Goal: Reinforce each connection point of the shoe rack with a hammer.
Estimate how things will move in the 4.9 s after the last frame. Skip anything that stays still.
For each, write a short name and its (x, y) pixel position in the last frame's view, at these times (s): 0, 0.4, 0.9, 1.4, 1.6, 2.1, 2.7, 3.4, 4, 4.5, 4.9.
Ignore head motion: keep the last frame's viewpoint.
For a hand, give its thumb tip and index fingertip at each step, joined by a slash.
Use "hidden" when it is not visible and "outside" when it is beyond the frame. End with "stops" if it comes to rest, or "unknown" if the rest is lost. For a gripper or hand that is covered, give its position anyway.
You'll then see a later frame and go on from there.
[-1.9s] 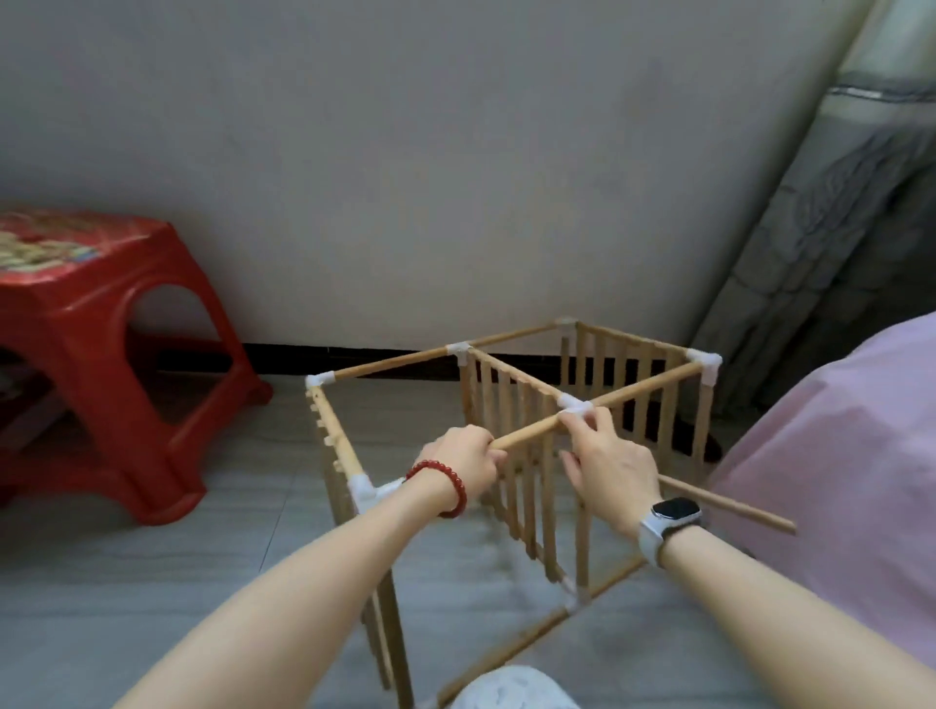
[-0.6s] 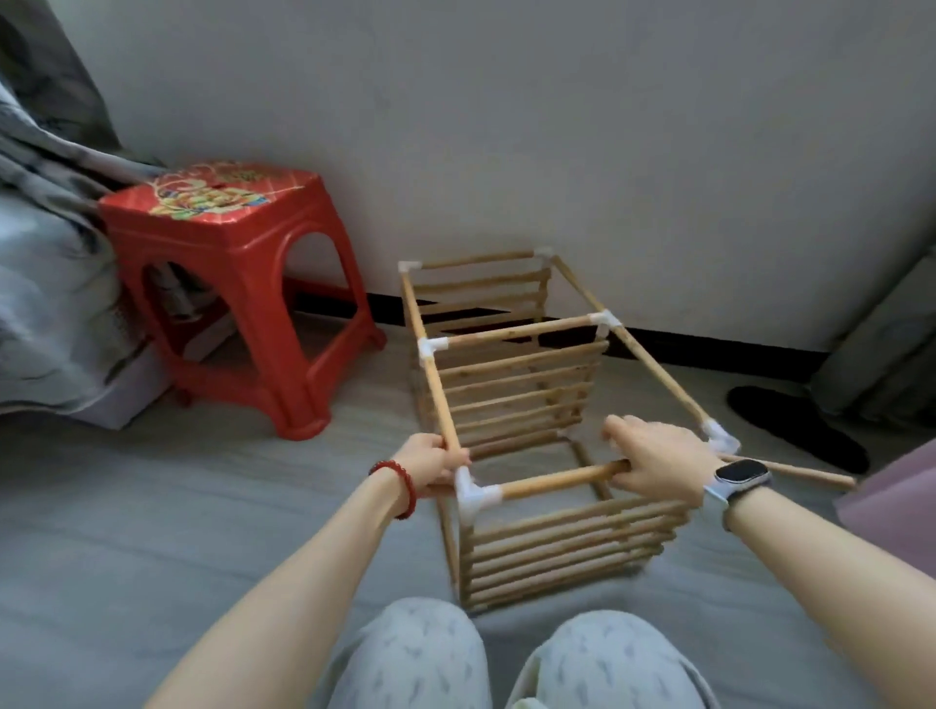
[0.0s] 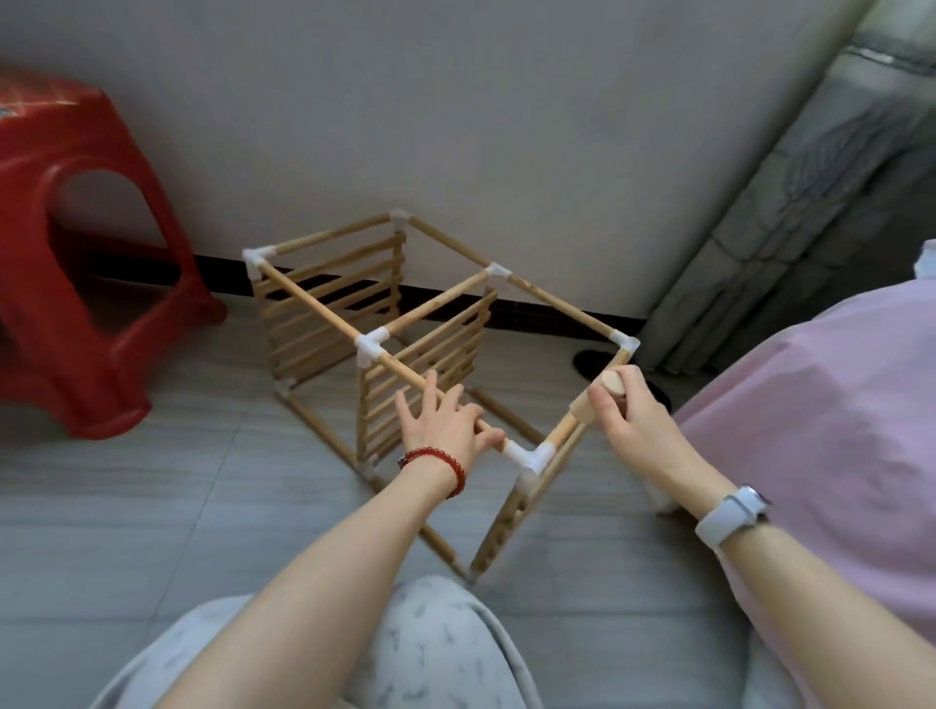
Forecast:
wooden slatted shoe rack: (427, 377) (428, 379) (417, 368) (404, 345) (394, 341) (391, 334) (424, 363) (436, 385) (440, 374) (422, 356) (428, 380)
small wooden mallet: (603, 398) (583, 406) (444, 330) (353, 238) (292, 208) (346, 240) (507, 184) (666, 272) (465, 249) (342, 216) (485, 277)
left hand: (501, 426)/(482, 415) (505, 425)/(493, 416) (355, 359)/(365, 346) (308, 311)/(312, 276) (295, 327)/(313, 296) (309, 291)/(310, 311) (448, 316)/(451, 280) (445, 338)/(449, 292) (400, 290)/(395, 259) (308, 285)/(305, 249) (333, 294)/(314, 265)
right hand: (584, 386)/(589, 388) (559, 399)/(578, 405) (424, 318)/(439, 312) (338, 226)/(349, 224) (280, 201)/(285, 196) (336, 237)/(339, 228) (497, 183)/(510, 184) (652, 270)/(667, 276) (457, 241)/(468, 243) (339, 221)/(343, 216) (460, 282)/(482, 270)

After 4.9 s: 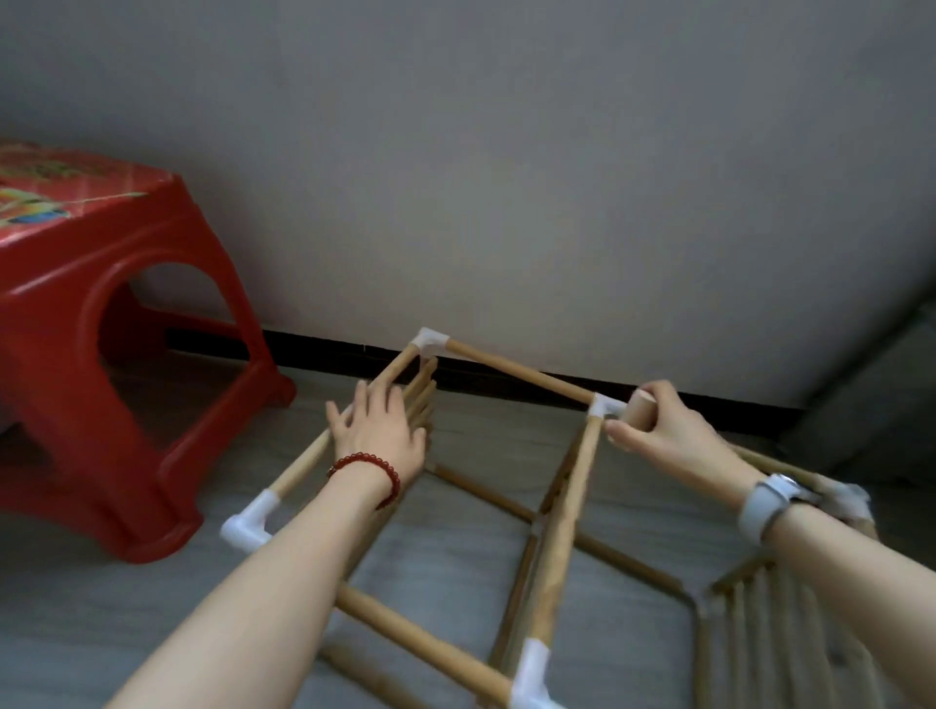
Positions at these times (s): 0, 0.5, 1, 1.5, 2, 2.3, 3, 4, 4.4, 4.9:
wooden slatted shoe rack: (548, 563) (554, 603) (680, 691) outside outside outside outside outside outside outside
small wooden mallet: (638, 414) outside outside outside outside outside outside (902, 524) hidden (92, 686)
left hand: (420, 424)/(396, 380) outside (902, 549)/(884, 563) (573, 375)/(589, 417) (829, 604)/(752, 473) (750, 581)/(672, 496) (773, 651)/(660, 567) outside/(422, 614) outside/(249, 667) outside/(255, 669)
right hand: (600, 421)/(629, 398) outside outside (906, 296)/(833, 298) outside outside outside (834, 544)/(830, 468) unknown

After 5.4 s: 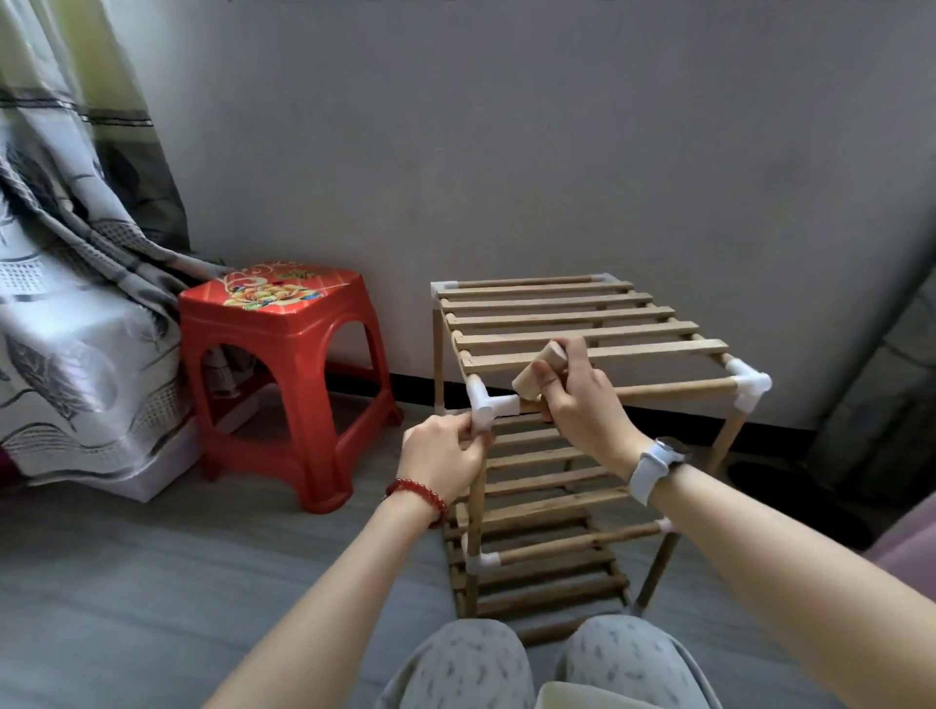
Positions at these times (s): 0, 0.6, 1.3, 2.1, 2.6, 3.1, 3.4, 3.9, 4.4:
wooden slatted shoe rack: (563, 453) (678, 461) (645, 470) (630, 467) (652, 447) (651, 449) (646, 455) (654, 448) (597, 438)
small wooden mallet: (541, 373) (859, 395) (821, 394) (744, 378) outside (872, 384) (871, 402) (713, 372) (721, 337)
left hand: (488, 424)/(488, 423) (755, 441)/(738, 440) (659, 438)/(638, 389) (651, 431)/(645, 377) (779, 398)/(742, 356) (762, 396)/(738, 358) (757, 397)/(738, 357) (561, 365)/(556, 361) (658, 410)/(645, 389)
right hand: (536, 362)/(542, 355) (833, 393)/(861, 370) (749, 383)/(763, 364) (736, 370)/(744, 352) outside (842, 375)/(861, 371) (838, 402)/(858, 394) (700, 375)/(706, 346) (709, 338)/(715, 329)

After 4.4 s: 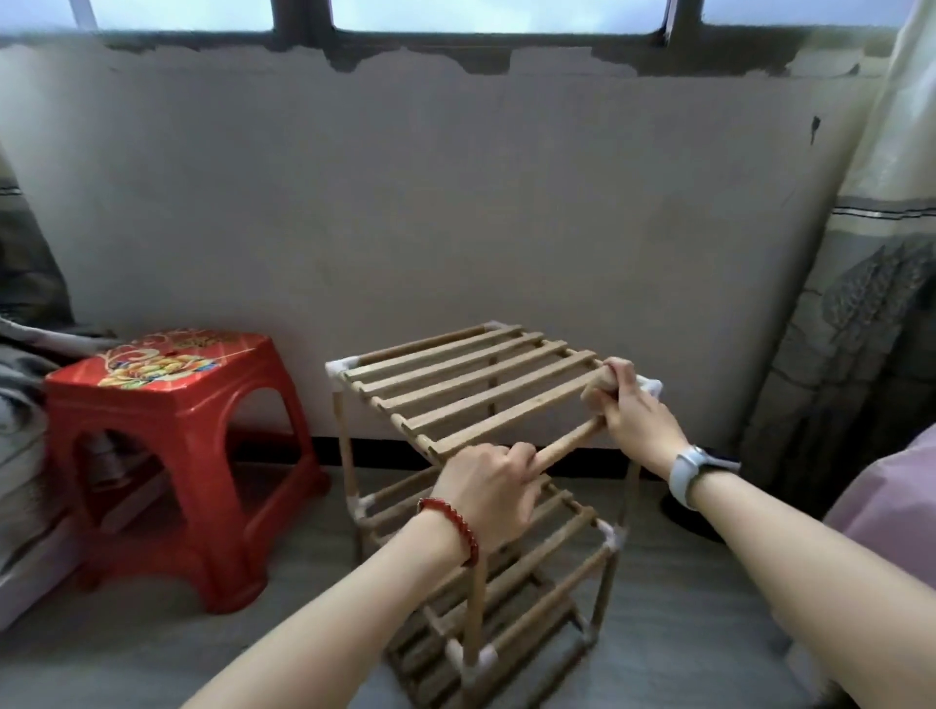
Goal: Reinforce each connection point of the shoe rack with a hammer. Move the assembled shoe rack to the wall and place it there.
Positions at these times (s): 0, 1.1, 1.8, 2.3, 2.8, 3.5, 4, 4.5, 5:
wooden slatted shoe rack: (490, 504) (491, 503) (490, 507) (493, 506) (470, 441) stops
small wooden mallet: (605, 384) (723, 340) (729, 335) (675, 430) (395, 408) (127, 415) (160, 362) stops
left hand: (543, 470)/(533, 448) (610, 490)/(587, 434) (622, 466)/(603, 407) (595, 469)/(600, 407) (379, 484)/(394, 477) (57, 470)/(72, 460) (133, 379)/(140, 370) (152, 427)/(146, 407) (273, 530)/(282, 508)
right hand: (594, 387)/(600, 376) (718, 306)/(727, 306) (726, 310)/(740, 307) (653, 425)/(666, 418) (384, 362)/(393, 355) (172, 401)/(174, 395) (188, 397)/(179, 368) (215, 407)/(209, 395) (345, 560)/(322, 572)

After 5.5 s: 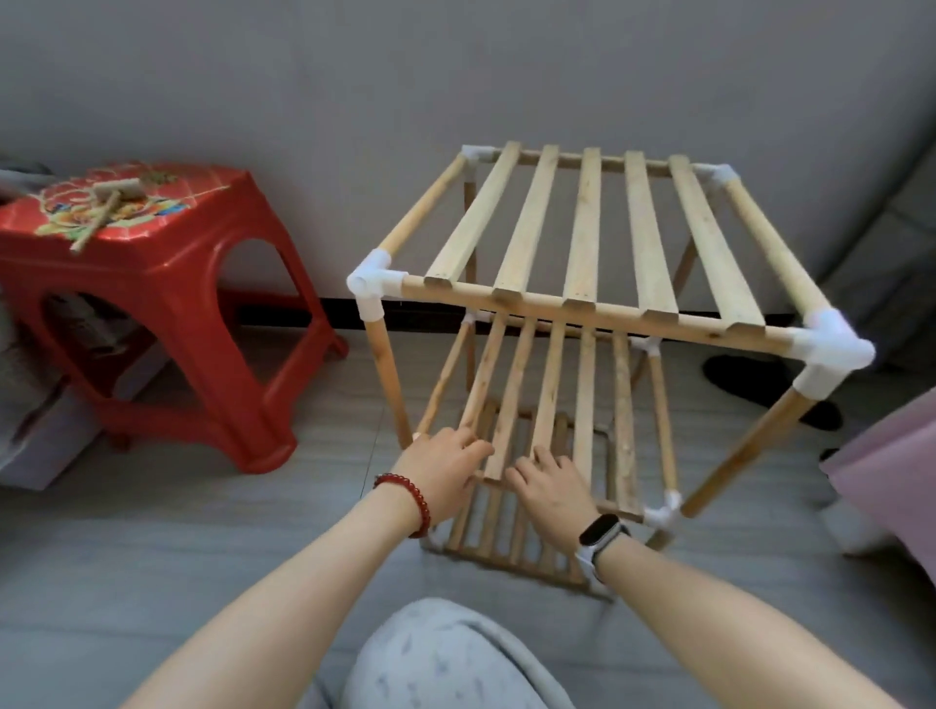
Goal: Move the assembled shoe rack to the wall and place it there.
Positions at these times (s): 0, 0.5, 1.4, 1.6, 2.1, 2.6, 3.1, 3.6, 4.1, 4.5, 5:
wooden slatted shoe rack: (563, 373) (588, 362) (555, 429) (546, 422) (560, 433) (583, 416) (566, 309) (560, 316) (544, 290) (504, 265) (345, 178)
left hand: (478, 461)/(493, 438) (510, 427)/(529, 405) (488, 368)/(511, 348) (485, 362)/(504, 342) (609, 509)/(593, 507) (600, 299)/(583, 290) (578, 193)/(562, 129) (539, 238)/(520, 177) (460, 217)/(383, 151) (419, 233)/(338, 170) (59, 39)/outside
right hand: (549, 526)/(533, 503) (633, 428)/(606, 400) (567, 367)/(544, 347) (570, 377)/(548, 351) (631, 569)/(636, 545) (657, 313)/(646, 294) (586, 137)/(615, 70) (636, 300)/(711, 223) (638, 253)/(731, 177) (586, 223)/(687, 145) outside

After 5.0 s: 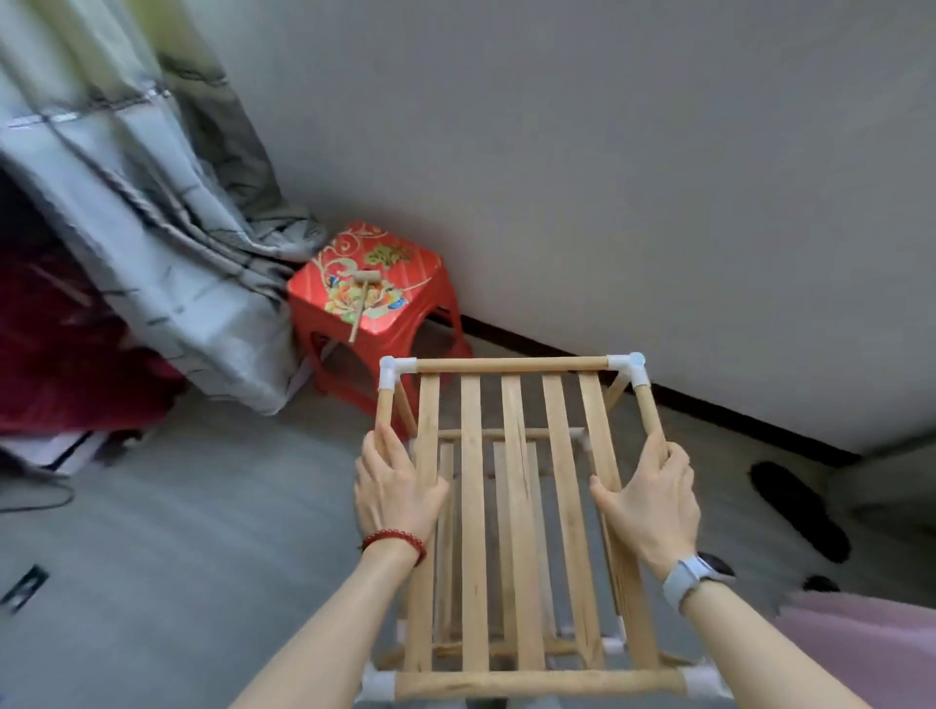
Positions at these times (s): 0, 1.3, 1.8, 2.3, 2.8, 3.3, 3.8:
wooden slatted shoe rack: (519, 526) outside hidden hidden hidden hidden hidden
right hand: (593, 475)/(653, 431) outside unknown

